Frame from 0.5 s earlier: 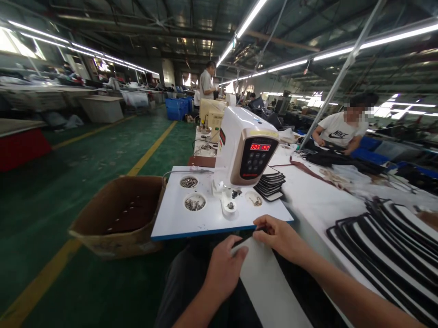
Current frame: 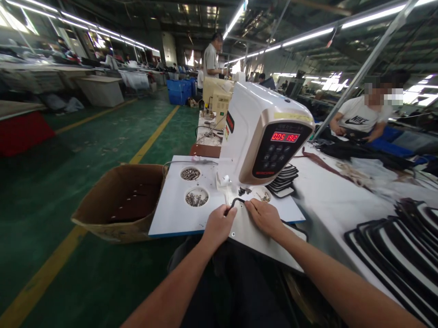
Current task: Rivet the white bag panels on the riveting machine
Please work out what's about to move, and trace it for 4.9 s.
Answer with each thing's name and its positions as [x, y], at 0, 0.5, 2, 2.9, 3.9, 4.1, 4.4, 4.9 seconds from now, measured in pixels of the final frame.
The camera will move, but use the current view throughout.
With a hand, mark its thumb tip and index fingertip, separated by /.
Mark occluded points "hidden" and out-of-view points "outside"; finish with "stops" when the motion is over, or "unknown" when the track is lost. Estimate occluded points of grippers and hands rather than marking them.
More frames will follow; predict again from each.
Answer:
white bag panel with black trim: [261, 237] [257, 229] [227, 249] [263, 238] [256, 234] [244, 248] [241, 255] [234, 250]
left hand: [235, 208]/[234, 216] [231, 200]/[226, 210] [232, 201]/[228, 212] [230, 222]/[229, 222] [230, 200]/[227, 211] [226, 209]/[224, 215] [243, 215]/[238, 223] [238, 210]/[235, 221]
right hand: [247, 203]/[251, 211] [243, 196]/[246, 206] [242, 196]/[246, 206] [251, 219]/[249, 221] [245, 198]/[251, 210] [251, 210]/[249, 216] [250, 216]/[246, 212] [247, 202]/[249, 210]

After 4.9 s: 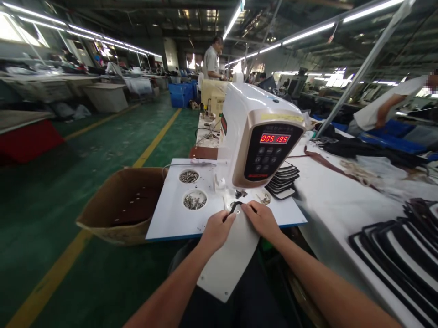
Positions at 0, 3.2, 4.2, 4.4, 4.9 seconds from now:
white bag panel with black trim: hidden [350, 203] [255, 232] [255, 228] [254, 240]
left hand: [234, 214]/[231, 225] [228, 271]/[231, 268] [230, 201]/[227, 213] [229, 198]/[225, 210] [226, 205]/[225, 215]
right hand: [244, 205]/[246, 214] [422, 195]/[434, 187] [243, 202]/[246, 209] [241, 199]/[245, 207] [245, 201]/[251, 215]

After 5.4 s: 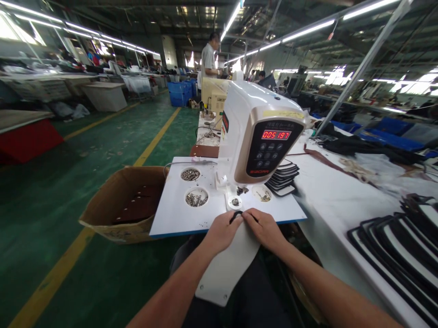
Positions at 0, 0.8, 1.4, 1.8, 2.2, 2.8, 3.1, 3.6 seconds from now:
white bag panel with black trim: [229, 260] [227, 249] [238, 242] [263, 228] [259, 222] [254, 242] [224, 251] [224, 242]
left hand: [241, 218]/[238, 227] [232, 197]/[232, 209] [230, 234]/[227, 236] [229, 219]/[228, 225] [230, 197]/[228, 208] [227, 205]/[225, 214] [234, 220]/[232, 227] [232, 201]/[230, 211]
right hand: [247, 215]/[245, 219] [244, 195]/[245, 203] [257, 209]/[257, 200] [251, 213]/[252, 215] [244, 196]/[249, 204] [249, 200]/[253, 213] [254, 223]/[256, 211] [243, 196]/[246, 205]

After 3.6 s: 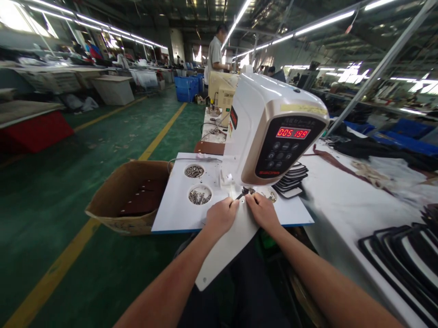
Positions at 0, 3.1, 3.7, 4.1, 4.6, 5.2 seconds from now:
white bag panel with black trim: hidden hidden [272, 252] [264, 228] [256, 243] [228, 249]
left hand: [237, 201]/[233, 211] [254, 275]/[248, 259] [238, 218]/[239, 225] [234, 197]/[231, 209] [229, 204]/[229, 212] [239, 208]/[238, 218]

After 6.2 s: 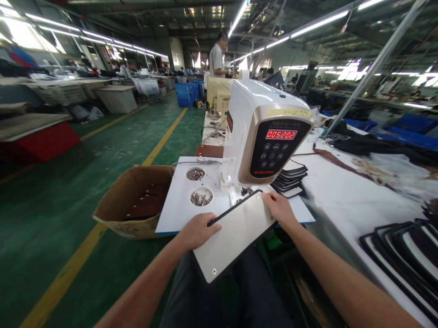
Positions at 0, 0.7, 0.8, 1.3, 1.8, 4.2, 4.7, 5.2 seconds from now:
white bag panel with black trim: [234, 234] [268, 226] [267, 224] [262, 231] [229, 257] outside stops
white bag panel with black trim: hidden hidden hidden hidden hidden [285, 163] [333, 210] [338, 244]
left hand: [222, 224]/[219, 226] [235, 208]/[235, 213] [236, 204]/[236, 209] [232, 199]/[232, 207] [232, 214]/[229, 224] unknown
right hand: [263, 195]/[264, 200] [249, 205]/[250, 206] [247, 200]/[249, 205] [247, 196]/[250, 205] [255, 212]/[257, 208] [276, 171]/[282, 164] [316, 167]/[312, 166] [384, 194]/[384, 173]

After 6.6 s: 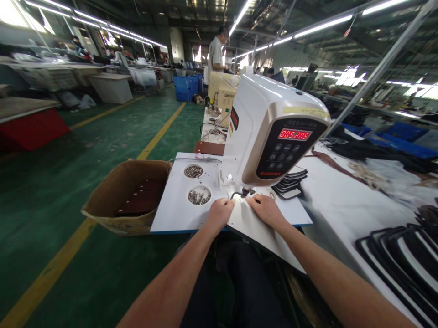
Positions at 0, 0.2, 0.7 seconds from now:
white bag panel with black trim: [261, 231] [257, 241] [236, 259]
left hand: [234, 199]/[228, 211] [231, 207]/[230, 213] [243, 212]/[239, 221]

